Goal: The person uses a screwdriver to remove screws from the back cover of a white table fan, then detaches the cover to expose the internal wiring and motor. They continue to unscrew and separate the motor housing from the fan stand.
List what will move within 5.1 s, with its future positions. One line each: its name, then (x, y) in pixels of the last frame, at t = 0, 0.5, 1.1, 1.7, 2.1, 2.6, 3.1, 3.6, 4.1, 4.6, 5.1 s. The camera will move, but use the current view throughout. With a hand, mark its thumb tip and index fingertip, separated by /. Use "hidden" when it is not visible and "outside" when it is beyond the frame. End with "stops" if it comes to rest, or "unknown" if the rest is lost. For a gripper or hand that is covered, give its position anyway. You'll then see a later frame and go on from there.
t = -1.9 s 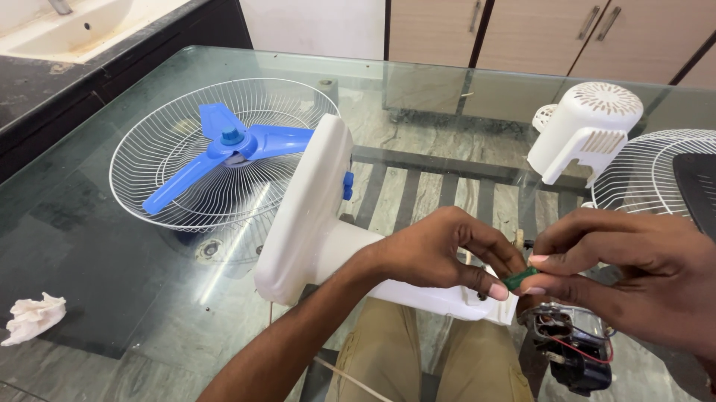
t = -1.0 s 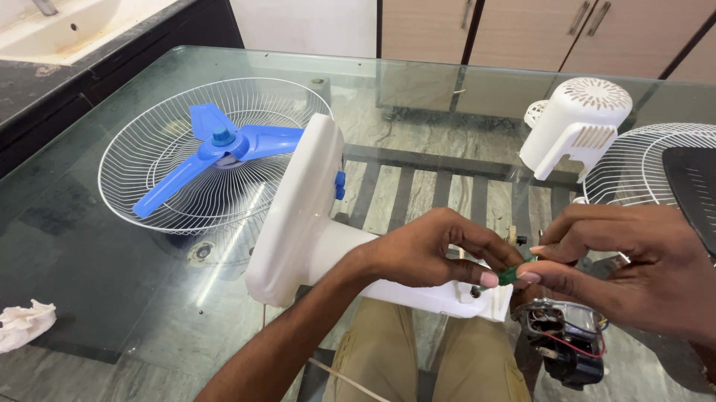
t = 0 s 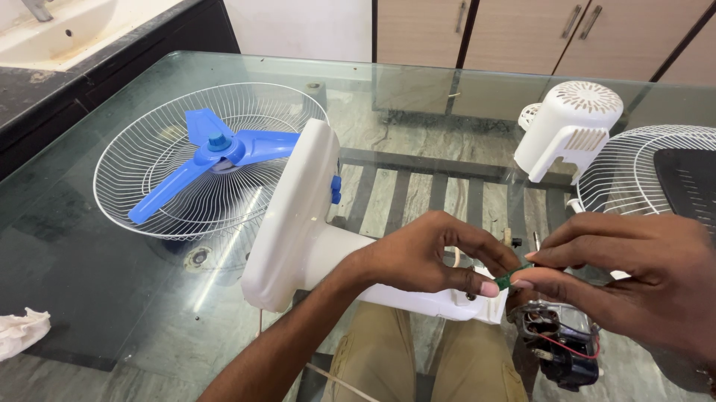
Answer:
right hand: (534, 289)/(535, 272) (534, 293)/(526, 265) (530, 295)/(526, 271) (527, 299)/(536, 274) (526, 293)/(516, 263) (521, 291)/(529, 265) (526, 292)/(514, 263) (526, 290)/(534, 262) (531, 290)/(516, 261) (528, 302)/(527, 261) (519, 292)/(528, 265)

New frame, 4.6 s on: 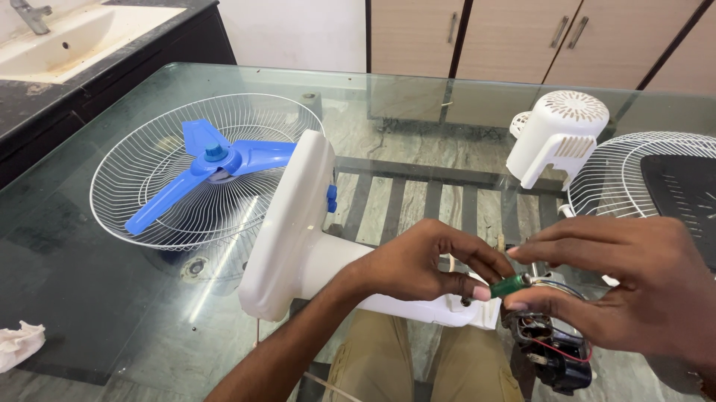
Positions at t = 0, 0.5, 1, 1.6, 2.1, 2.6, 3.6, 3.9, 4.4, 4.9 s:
left hand: (487, 297)/(509, 272) (487, 297)/(502, 268) (487, 294)/(514, 263) (489, 297)/(504, 266) (485, 293)/(507, 264) (489, 301)/(504, 265) (486, 298)/(506, 264) (488, 304)/(507, 259) stops
right hand: (523, 305)/(522, 264) (514, 294)/(523, 268) (528, 294)/(522, 263) (518, 289)/(528, 262) (524, 293)/(512, 261) (518, 293)/(518, 263) (516, 295)/(519, 266) (525, 298)/(512, 267) (526, 298)/(519, 262) (525, 292)/(511, 260)

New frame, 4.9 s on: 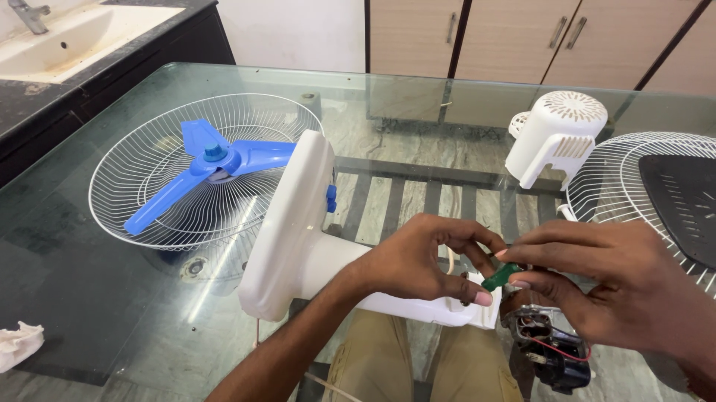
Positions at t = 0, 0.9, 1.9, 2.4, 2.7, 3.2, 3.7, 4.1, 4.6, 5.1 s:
left hand: (489, 304)/(505, 255) (487, 300)/(502, 257) (487, 299)/(495, 261) (485, 295)/(507, 251) (483, 296)/(503, 259) (487, 307)/(505, 252) (479, 293)/(499, 255) (483, 295)/(498, 262) (488, 301)/(511, 241) (479, 294)/(500, 256)
right hand: (523, 292)/(509, 260) (521, 293)/(513, 264) (516, 298)/(512, 267) (534, 295)/(499, 273) (515, 302)/(512, 259) (522, 301)/(505, 274) (526, 298)/(495, 272) (519, 300)/(513, 269) (530, 301)/(505, 274) (520, 306)/(510, 262)

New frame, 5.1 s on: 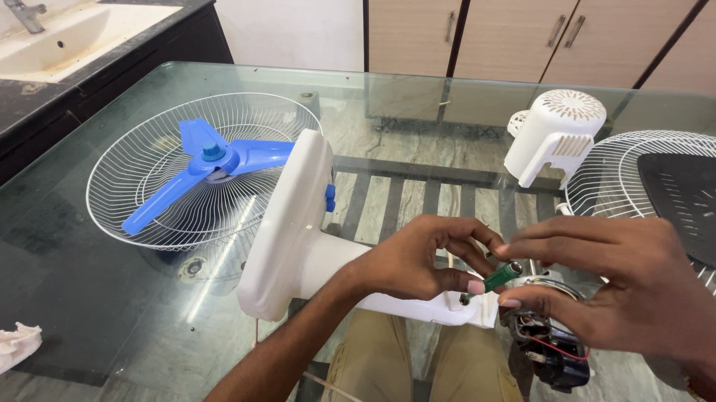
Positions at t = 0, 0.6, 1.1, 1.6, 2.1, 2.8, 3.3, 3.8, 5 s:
left hand: (480, 293)/(500, 254) (487, 297)/(508, 242) (482, 294)/(503, 256) (488, 305)/(510, 245) (487, 299)/(500, 259) (485, 297)/(511, 244) (483, 303)/(488, 259) (483, 298)/(501, 254) (483, 301)/(493, 258)
right hand: (521, 304)/(511, 260) (523, 300)/(502, 267) (514, 299)/(516, 264) (526, 300)/(506, 273) (521, 302)/(517, 271) (538, 292)/(500, 275) (521, 302)/(502, 278) (526, 298)/(496, 275) (522, 301)/(516, 273)

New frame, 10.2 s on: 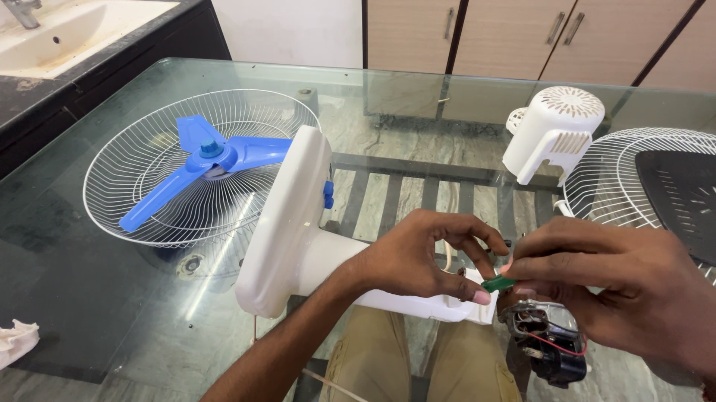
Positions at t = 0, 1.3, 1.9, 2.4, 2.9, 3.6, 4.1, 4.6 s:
green-handled screwdriver: (498, 284) (499, 290) (493, 312) (492, 324) (494, 316) (483, 306) (483, 308) (476, 306)
white fan stand with base: (320, 250) (322, 250) (320, 265) (320, 248) (319, 253) (321, 250) stops
left hand: (487, 303)/(505, 253) (446, 327)/(474, 265) (439, 338)/(473, 248) (436, 330)/(472, 249) (437, 332)/(454, 257) (439, 336)/(455, 259) stops
right hand: (528, 297)/(507, 274) (523, 309)/(521, 279) (530, 337)/(516, 319) (525, 369)/(523, 342) (543, 349)/(513, 344) (512, 340)/(495, 317) (515, 341)/(494, 325) (469, 325)/(484, 297)

